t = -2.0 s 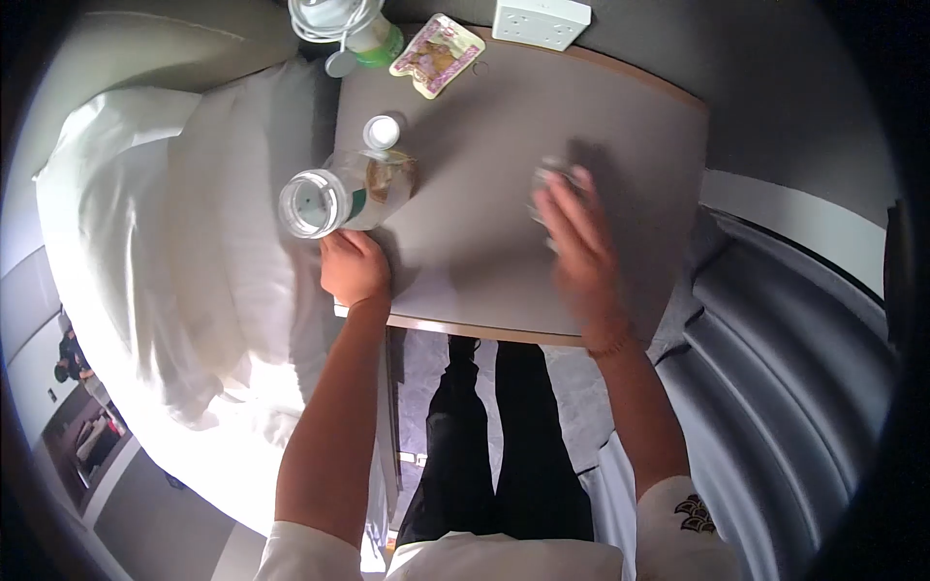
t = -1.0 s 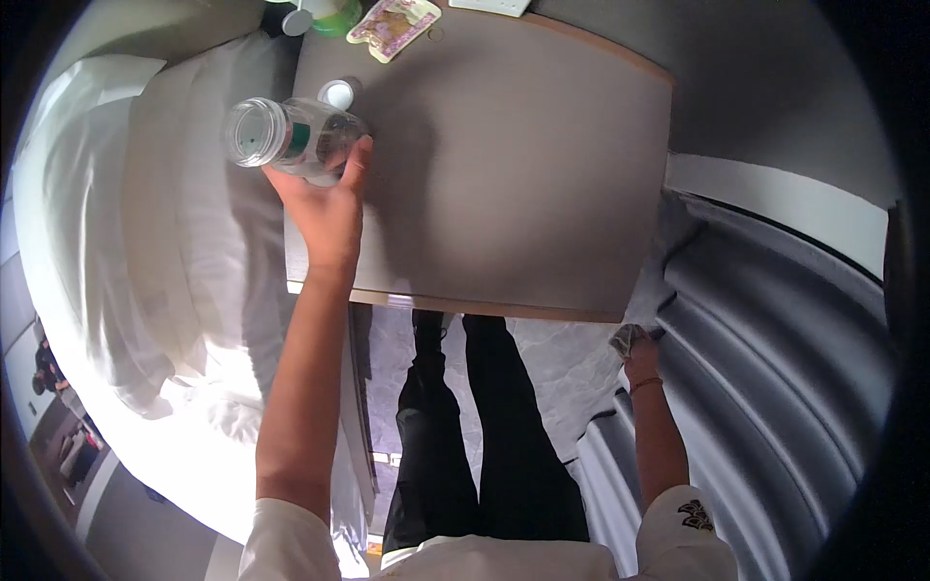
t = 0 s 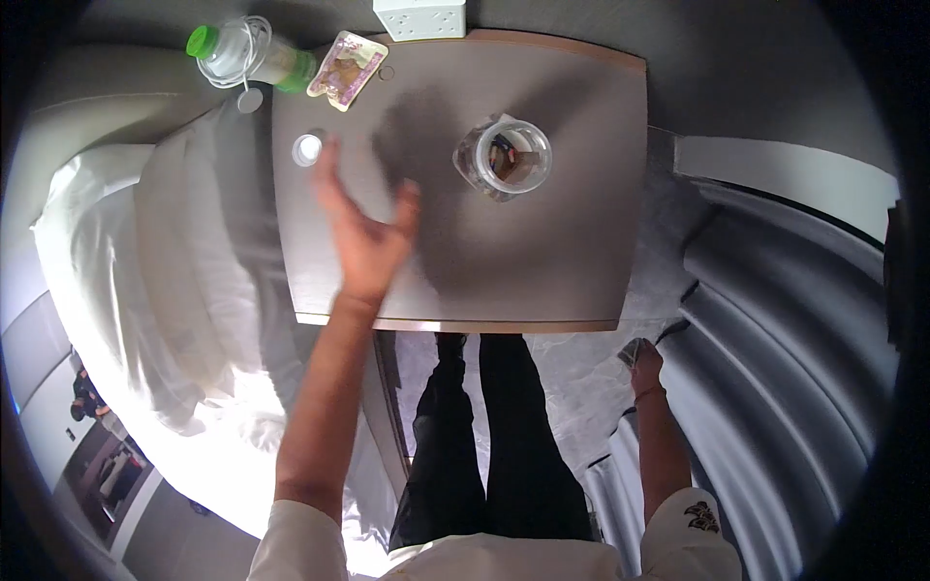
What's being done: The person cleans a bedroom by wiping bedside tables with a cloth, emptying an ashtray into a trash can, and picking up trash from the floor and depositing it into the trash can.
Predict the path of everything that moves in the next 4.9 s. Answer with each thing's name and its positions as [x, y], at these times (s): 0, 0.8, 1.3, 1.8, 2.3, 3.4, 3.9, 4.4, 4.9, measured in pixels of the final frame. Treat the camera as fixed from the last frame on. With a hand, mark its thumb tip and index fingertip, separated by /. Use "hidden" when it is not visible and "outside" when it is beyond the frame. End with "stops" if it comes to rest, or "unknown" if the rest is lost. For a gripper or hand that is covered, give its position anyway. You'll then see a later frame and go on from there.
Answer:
gray cleaning cloth: [629, 353] [629, 354] [632, 366] [433, 266] [291, 237] [512, 296] [546, 381] [572, 452] [452, 527]
white bottle cap: [307, 150] [434, 198] stops
left hand: [410, 181]/[336, 135] [444, 216]/[432, 170] [335, 249]/[302, 220] [349, 369]/[329, 342] [402, 448]/[404, 439] [399, 466]/[400, 455] [432, 500]/[432, 495] [501, 521]/[502, 516] [516, 531]/[520, 528]
right hand: [639, 337]/[635, 333] [639, 338]/[633, 337] [638, 361]/[641, 347] [423, 293]/[400, 265] [299, 272]/[274, 263] [514, 316]/[491, 300] [652, 404]/[650, 388] [565, 452]/[554, 446] [445, 529]/[437, 522]

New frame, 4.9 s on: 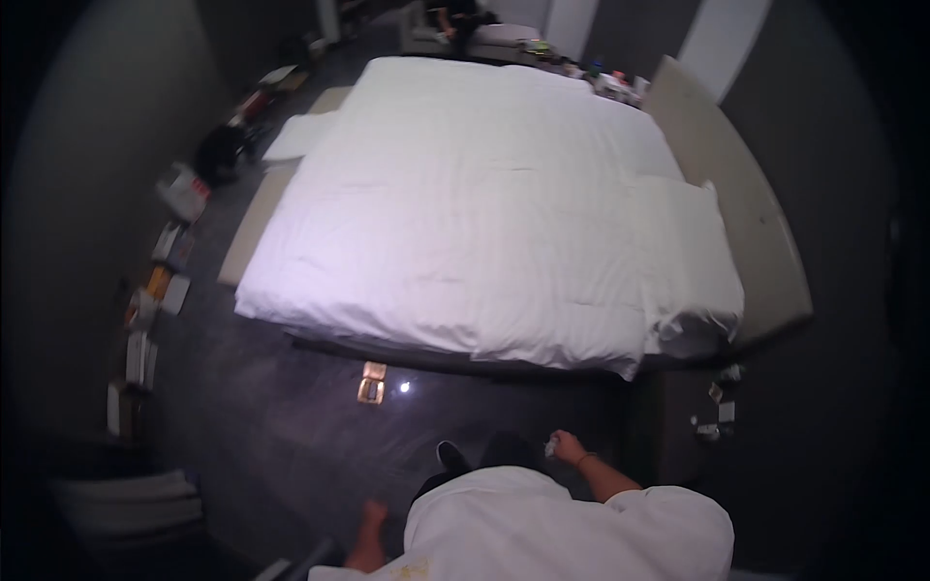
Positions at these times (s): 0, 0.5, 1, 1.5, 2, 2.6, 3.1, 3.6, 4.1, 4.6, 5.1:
gray cleaning cloth: [551, 447] [461, 393] [289, 342] [262, 351] hidden hidden hidden [250, 122] [296, 85] [337, 58] hidden
left hand: [384, 498]/[378, 500] [292, 473]/[294, 482] [284, 498]/[289, 506] [162, 404]/[163, 408] [150, 337]/[148, 344] [145, 237]/[143, 238] [174, 182]/[172, 183] [206, 145]/[204, 147] [264, 81]/[261, 81] [280, 76]/[279, 77] [352, 42]/[352, 41]
right hand: [553, 442]/[551, 435] [449, 391]/[451, 383] [283, 334]/[285, 334] [254, 345]/[265, 343] [207, 279]/[216, 275] [186, 253]/[189, 258] [213, 190]/[219, 192] [248, 121]/[253, 122] [263, 115]/[265, 120] [337, 57]/[340, 57] [329, 71]/[329, 76]

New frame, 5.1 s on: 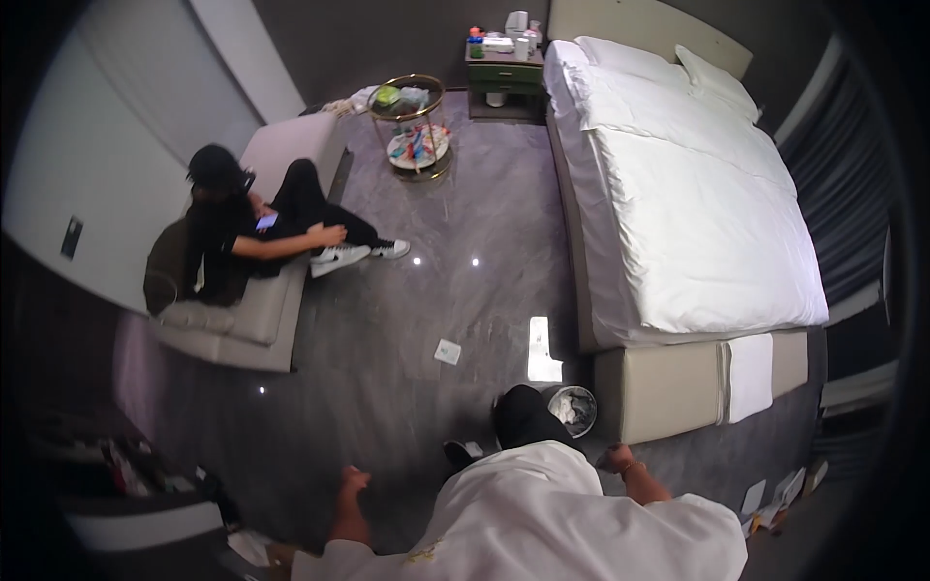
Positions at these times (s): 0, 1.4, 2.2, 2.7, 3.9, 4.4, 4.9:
gray cleaning cloth: hidden [561, 150] [495, 55] [495, 59] [536, 62] stops
left hand: [367, 473]/[363, 475] [459, 104]/[459, 106] [486, 94]/[472, 99] [484, 92]/[472, 96] [495, 92]/[481, 94] stops
right hand: [601, 452]/[604, 449] [559, 144]/[563, 147] [501, 58]/[495, 54] [499, 61]/[495, 57] [542, 65]/[535, 61] stops

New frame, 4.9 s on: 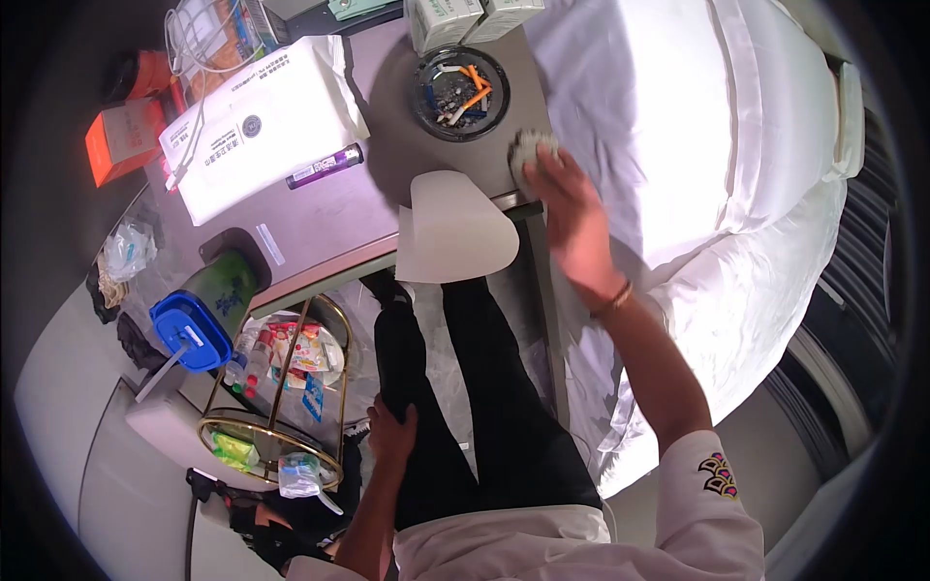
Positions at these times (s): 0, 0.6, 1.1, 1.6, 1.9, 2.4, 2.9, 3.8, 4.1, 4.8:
gray cleaning cloth: [529, 160] [501, 161] [492, 157] [528, 93] [518, 64] [522, 159] [505, 169] [530, 99] [538, 168] [519, 70]
right hand: [555, 191]/[528, 162] [529, 205]/[501, 174] [513, 200]/[484, 168] [553, 127]/[522, 94] [549, 100]/[518, 70] [540, 207]/[518, 167] [527, 214]/[499, 180] [563, 139]/[534, 105] [550, 209]/[530, 171] [545, 114]/[514, 78]

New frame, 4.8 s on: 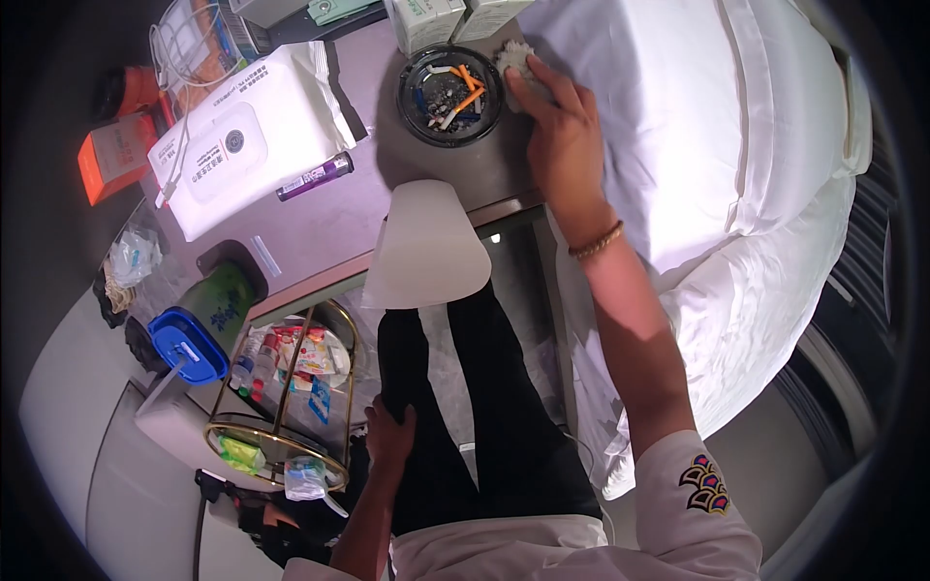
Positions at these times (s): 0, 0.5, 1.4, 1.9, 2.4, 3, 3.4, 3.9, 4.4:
gray cleaning cloth: [514, 68] [537, 115] [532, 208] [329, 261] [326, 232] [333, 241] [347, 232] [319, 230] [310, 262]
right hand: [544, 114]/[510, 76] [567, 145]/[536, 111] [521, 260]/[511, 213] [346, 301]/[315, 266] [343, 276]/[310, 243] [356, 276]/[315, 248] [378, 273]/[324, 247] [353, 268]/[302, 249] [345, 284]/[302, 276]

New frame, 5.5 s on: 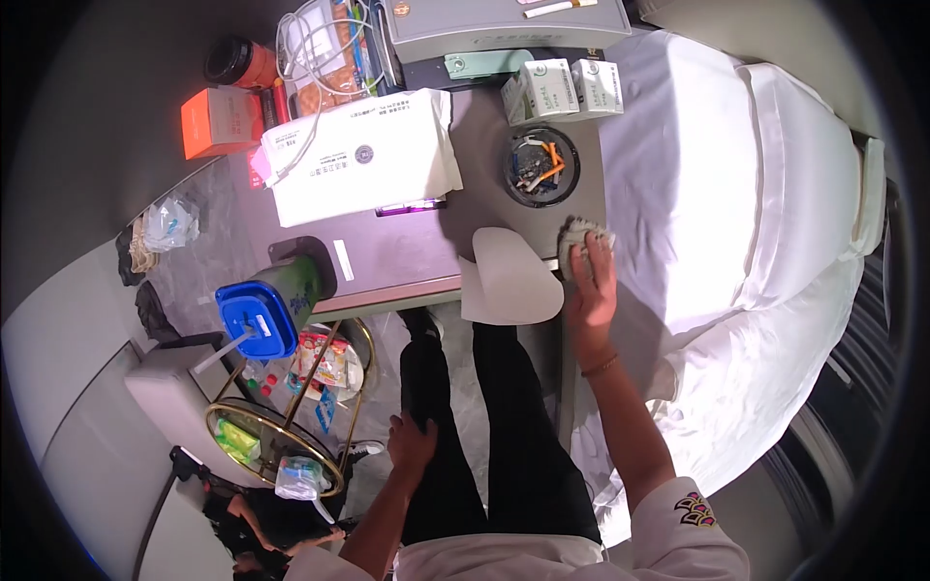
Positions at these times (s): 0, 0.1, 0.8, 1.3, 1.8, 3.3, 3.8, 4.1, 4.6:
gray cleaning cloth: [580, 244] [582, 238] [587, 151] [596, 263] [456, 358] [307, 331] [284, 320] [273, 318] [308, 331]
left hand: [430, 418]/[406, 411] [431, 418]/[406, 411] [429, 418]/[406, 412] [433, 414]/[408, 408] [431, 426]/[413, 420] [417, 449]/[406, 441] stops
right hand: [592, 264]/[576, 235] [596, 261]/[579, 232] [608, 187]/[587, 156] [605, 288]/[598, 259] [485, 376]/[459, 355] [330, 348]/[297, 327] [308, 336]/[276, 321] [289, 332]/[262, 321] [330, 348]/[308, 339]

